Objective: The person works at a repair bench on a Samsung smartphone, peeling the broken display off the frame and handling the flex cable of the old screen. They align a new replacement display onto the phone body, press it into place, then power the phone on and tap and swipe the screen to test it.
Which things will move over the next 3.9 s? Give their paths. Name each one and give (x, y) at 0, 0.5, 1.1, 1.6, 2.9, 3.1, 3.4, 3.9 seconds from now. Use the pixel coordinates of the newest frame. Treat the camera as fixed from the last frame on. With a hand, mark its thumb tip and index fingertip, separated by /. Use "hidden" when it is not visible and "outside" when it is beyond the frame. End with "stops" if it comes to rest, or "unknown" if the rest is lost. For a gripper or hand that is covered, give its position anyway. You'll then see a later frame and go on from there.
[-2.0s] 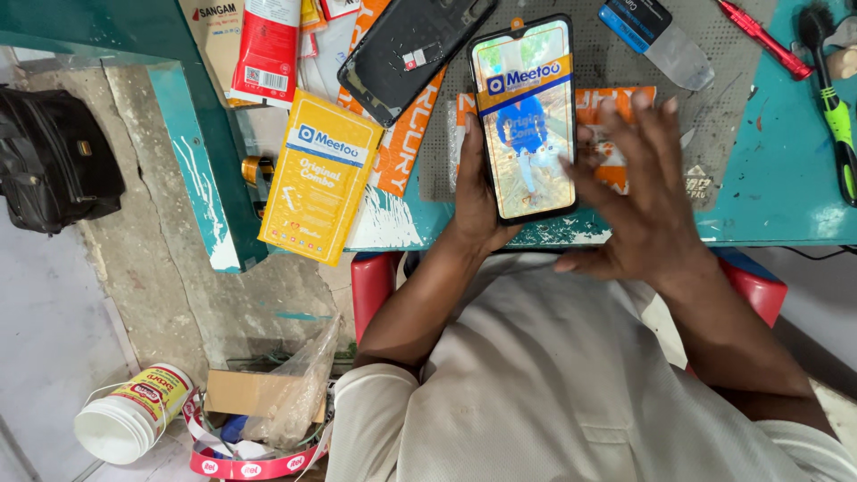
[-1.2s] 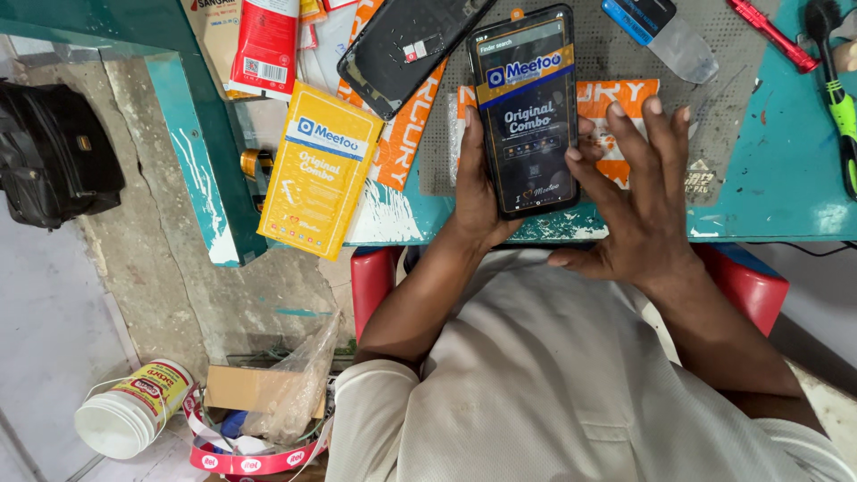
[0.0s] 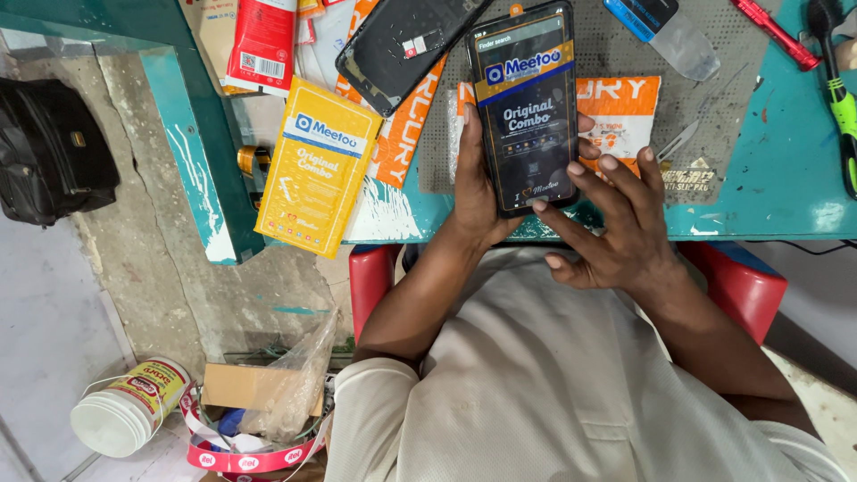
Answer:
black smartphone with Meetoo screen film: (525, 110) (526, 108) (526, 109) (526, 108) (528, 135) (528, 134) (533, 133) (534, 129)
left hand: (462, 108)/(565, 105) (460, 108)/(570, 114) (462, 108)/(564, 105) (464, 107)/(561, 98) (459, 147)/(567, 135) (463, 144)/(567, 132) (468, 142)/(571, 128) (464, 139)/(576, 136)
right hand: (545, 258)/(538, 203) (568, 268)/(564, 213) (562, 259)/(563, 200) (559, 262)/(554, 206) (554, 222)/(578, 156) (542, 223)/(577, 152) (545, 214)/(581, 151) (613, 175)/(578, 146)

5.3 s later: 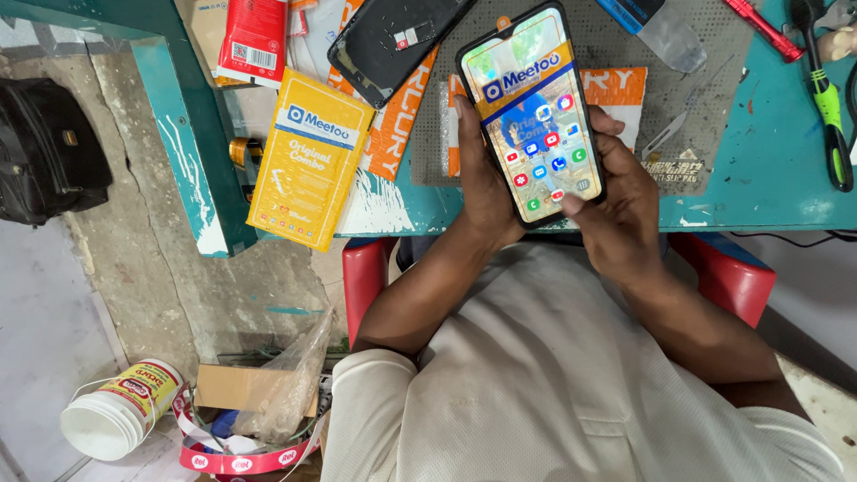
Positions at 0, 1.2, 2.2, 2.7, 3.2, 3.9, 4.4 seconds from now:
black smartphone with Meetoo screen film: (532, 115) (537, 112) (526, 109) (527, 115) (533, 124) (537, 134) (538, 141)
left hand: (449, 104)/(573, 99) (461, 100)/(580, 100) (441, 99)/(565, 83) (447, 104)/(565, 96) (450, 115)/(571, 100) (457, 124)/(573, 113) (458, 128)/(575, 132)
right hand: (565, 196)/(568, 129) (560, 221)/(581, 133) (576, 215)/(598, 162) (575, 221)/(600, 173) (579, 238)/(607, 189) (617, 253)/(635, 190) (685, 222)/(672, 175)

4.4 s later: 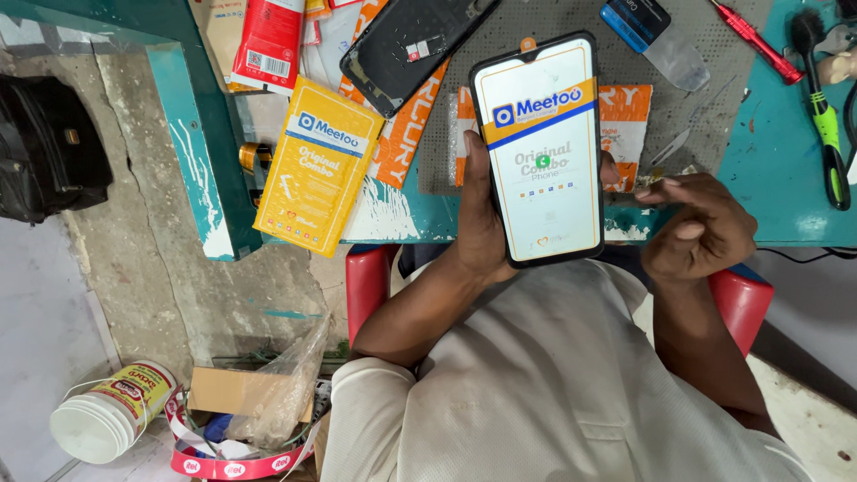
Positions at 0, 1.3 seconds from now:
right hand: (686, 232)/(673, 185) (556, 301)/(587, 186)

